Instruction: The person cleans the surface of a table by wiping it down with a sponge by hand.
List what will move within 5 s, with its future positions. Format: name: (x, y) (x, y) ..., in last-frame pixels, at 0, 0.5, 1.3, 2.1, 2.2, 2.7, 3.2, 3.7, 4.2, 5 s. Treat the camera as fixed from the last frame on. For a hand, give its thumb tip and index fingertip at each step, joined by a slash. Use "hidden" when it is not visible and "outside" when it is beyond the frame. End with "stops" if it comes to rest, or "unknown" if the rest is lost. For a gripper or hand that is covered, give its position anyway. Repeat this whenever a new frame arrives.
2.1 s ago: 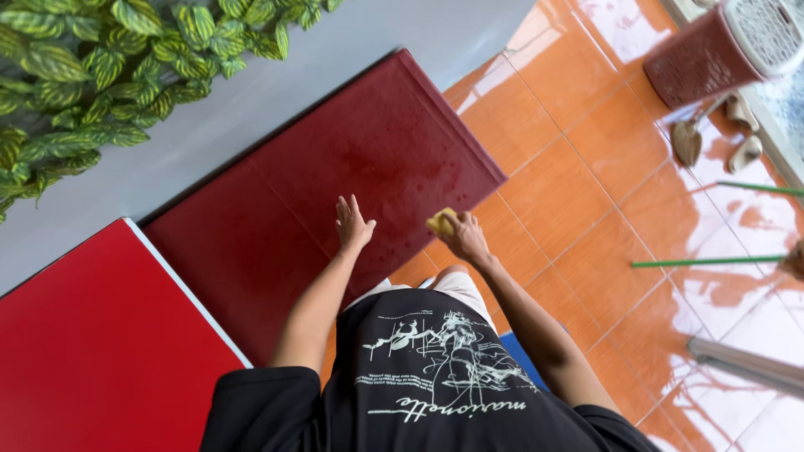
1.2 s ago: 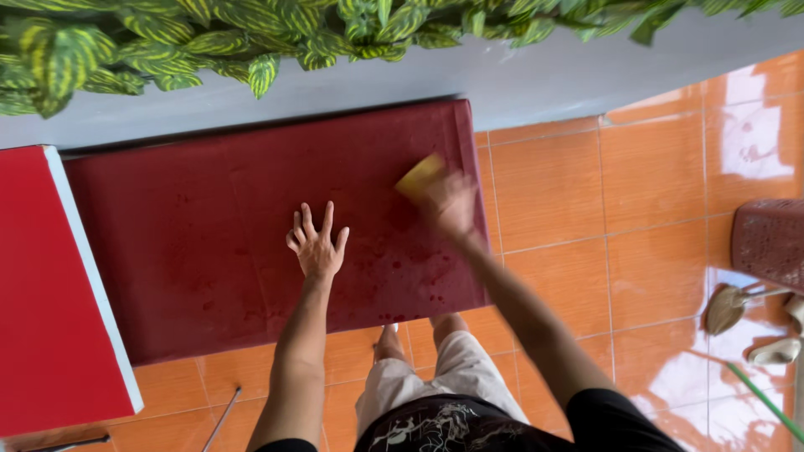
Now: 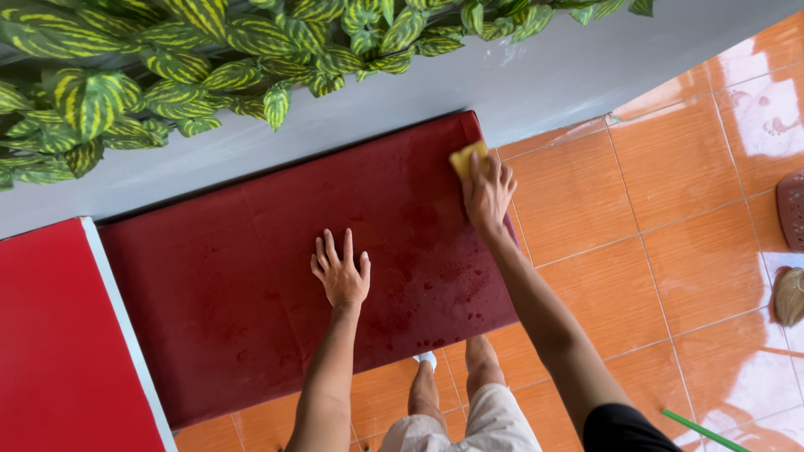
yellow sponge: (470, 161) (447, 191) (468, 163) (468, 157) (443, 168) (507, 215) (477, 236) (468, 186) (488, 197) (508, 211)
left hand: (364, 253)/(347, 229) (364, 255)/(349, 230) (365, 256)/(350, 231) (371, 254)/(355, 231) (373, 253)/(357, 230) (371, 256)/(354, 234) (369, 254)/(356, 235) (365, 254)/(357, 243) (362, 247)/(348, 231) (359, 250)/(345, 234)
right hand: (465, 176)/(473, 154) (448, 205)/(448, 187) (467, 178)/(472, 154) (451, 175)/(471, 145) (437, 186)/(451, 156) (510, 223)/(504, 206) (480, 250)/(492, 225) (461, 206)/(470, 180) (489, 215)/(494, 191) (507, 214)/(508, 194)

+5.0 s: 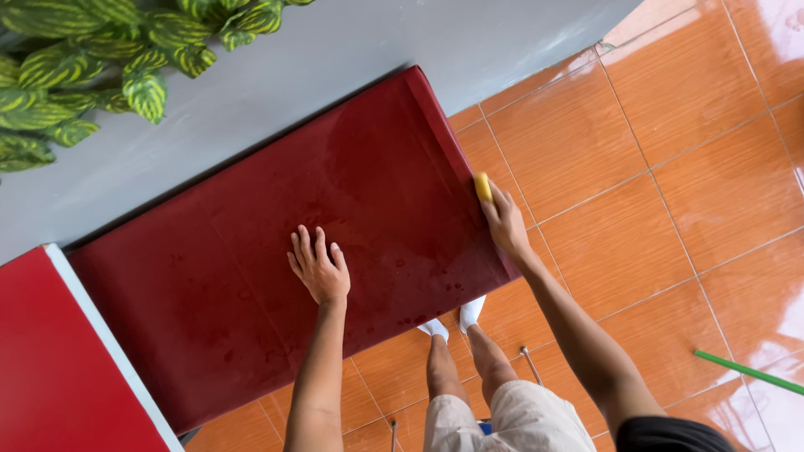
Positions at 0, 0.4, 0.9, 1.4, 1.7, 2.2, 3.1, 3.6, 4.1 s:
yellow sponge: (484, 190) (435, 111) (434, 250) (431, 223) (443, 278) (416, 225) (432, 278) (411, 266) (462, 225)
left hand: (333, 244)/(317, 229) (332, 247)/(319, 232) (339, 251)/(326, 233) (349, 259)/(341, 241) (345, 272)/(330, 248) (343, 272)/(330, 247) (348, 269)/(335, 245) stops
right hand: (482, 194)/(482, 172) (431, 130)/(437, 98) (437, 271)/(434, 246) (429, 232)/(432, 212) (441, 297)/(442, 274) (409, 242)/(413, 216) (434, 291)/(432, 268) (414, 281)/(410, 256) (459, 243)/(460, 218)

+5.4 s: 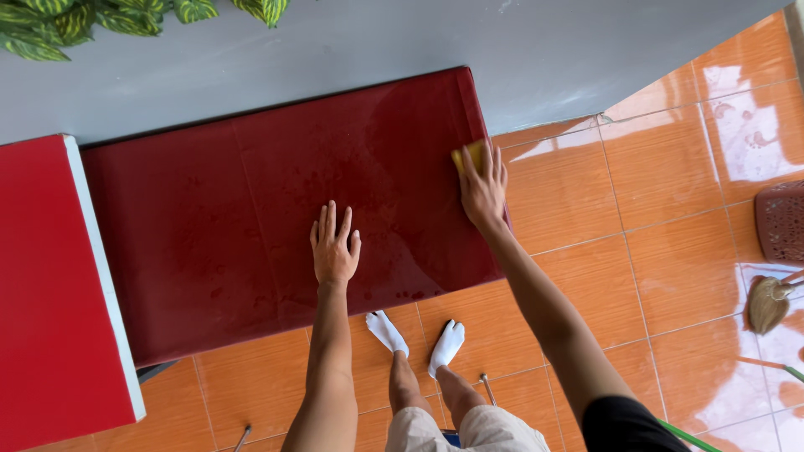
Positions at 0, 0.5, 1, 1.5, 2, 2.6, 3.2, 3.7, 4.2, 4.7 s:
yellow sponge: (470, 158) (446, 189) (398, 186) (481, 165) (498, 229) (515, 218) (514, 222) (408, 240) (424, 200) (427, 241)
right hand: (464, 171)/(465, 147) (455, 200)/(436, 184) (395, 203)/(391, 179) (467, 174)/(477, 151) (487, 241)/(496, 219) (518, 222)/(516, 210) (508, 232)/(518, 207) (411, 257)/(404, 232) (411, 213)/(414, 191) (426, 251)/(425, 231)

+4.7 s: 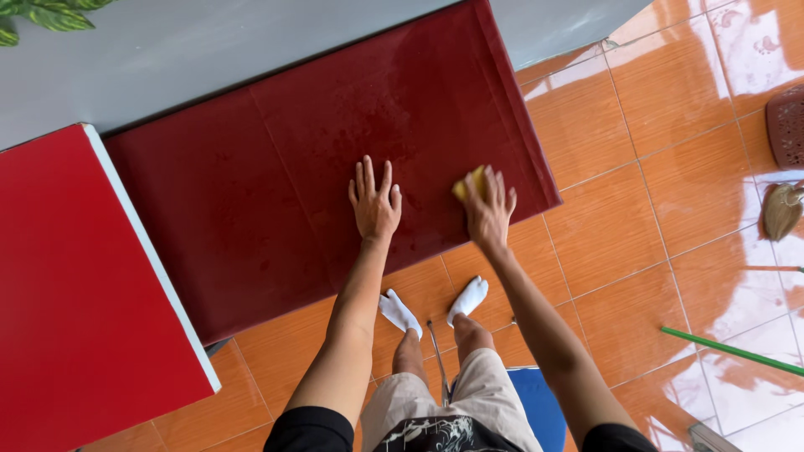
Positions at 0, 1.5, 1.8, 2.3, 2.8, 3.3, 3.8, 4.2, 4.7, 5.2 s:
yellow sponge: (471, 186) (379, 142) (378, 136) (436, 104) (431, 90) (365, 88) (331, 52) (407, 41) (410, 88) (354, 83)
left hand: (395, 186)/(387, 162) (321, 150)/(308, 125) (322, 145)/(309, 120) (316, 142)/(303, 119) (313, 140)/(298, 115) (309, 141)/(293, 115) (307, 141)/(292, 116) stops
right hand: (472, 196)/(469, 175) (423, 155)/(426, 133) (385, 141)/(396, 109) (451, 137)/(434, 113) (423, 102)/(433, 64) (371, 107)/(359, 73) (328, 71)/(329, 37) (404, 64)/(399, 27) (414, 106)/(406, 81) (357, 101)/(350, 74)

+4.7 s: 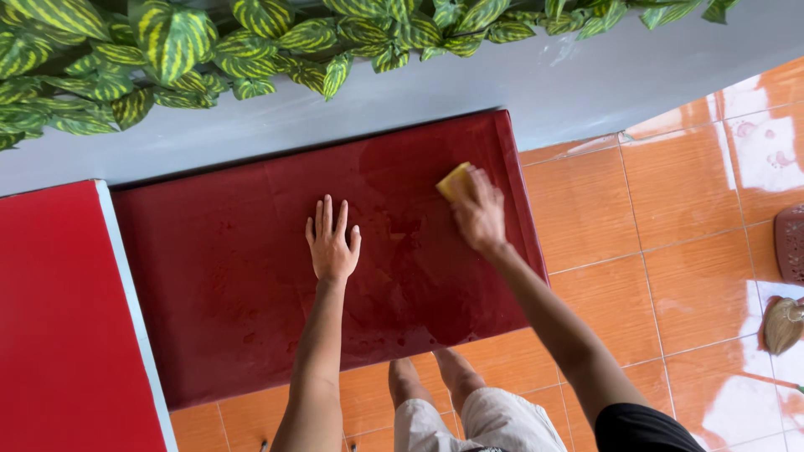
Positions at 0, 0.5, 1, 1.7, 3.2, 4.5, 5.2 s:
yellow sponge: (456, 183) (404, 174) (466, 163) (402, 186) (354, 167) (430, 204) (425, 240)
left hand: (355, 226)/(344, 201) (354, 229)/(343, 205) (324, 269)/(313, 246) stops
right hand: (459, 201)/(454, 179) (405, 192)/(403, 168) (453, 175)/(460, 156) (399, 201)/(396, 178) (350, 187)/(346, 162) (432, 213)/(424, 199) (426, 253)/(421, 237)

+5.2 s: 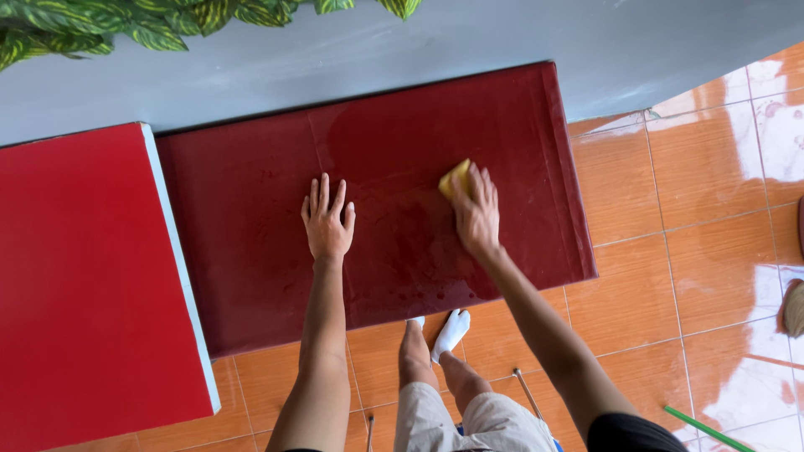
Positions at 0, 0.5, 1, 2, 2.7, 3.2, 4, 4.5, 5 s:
yellow sponge: (457, 181) (395, 225) (422, 150) (397, 227) (394, 247) (419, 190) (419, 214) (521, 223) (488, 259)
left hand: (350, 204)/(343, 181) (345, 206)/(338, 186) (346, 224)/(337, 201) (347, 234)/(338, 211) (346, 235)/(338, 213) (351, 245)/(338, 222) (357, 244)/(347, 221) stops
right hand: (458, 193)/(454, 176) (401, 248)/(393, 225) (421, 166)/(420, 142) (402, 245)/(393, 224) (398, 265)/(390, 244) (417, 210)/(416, 190) (421, 227)/(427, 200) (518, 239)/(518, 218) (491, 274)/(485, 259)

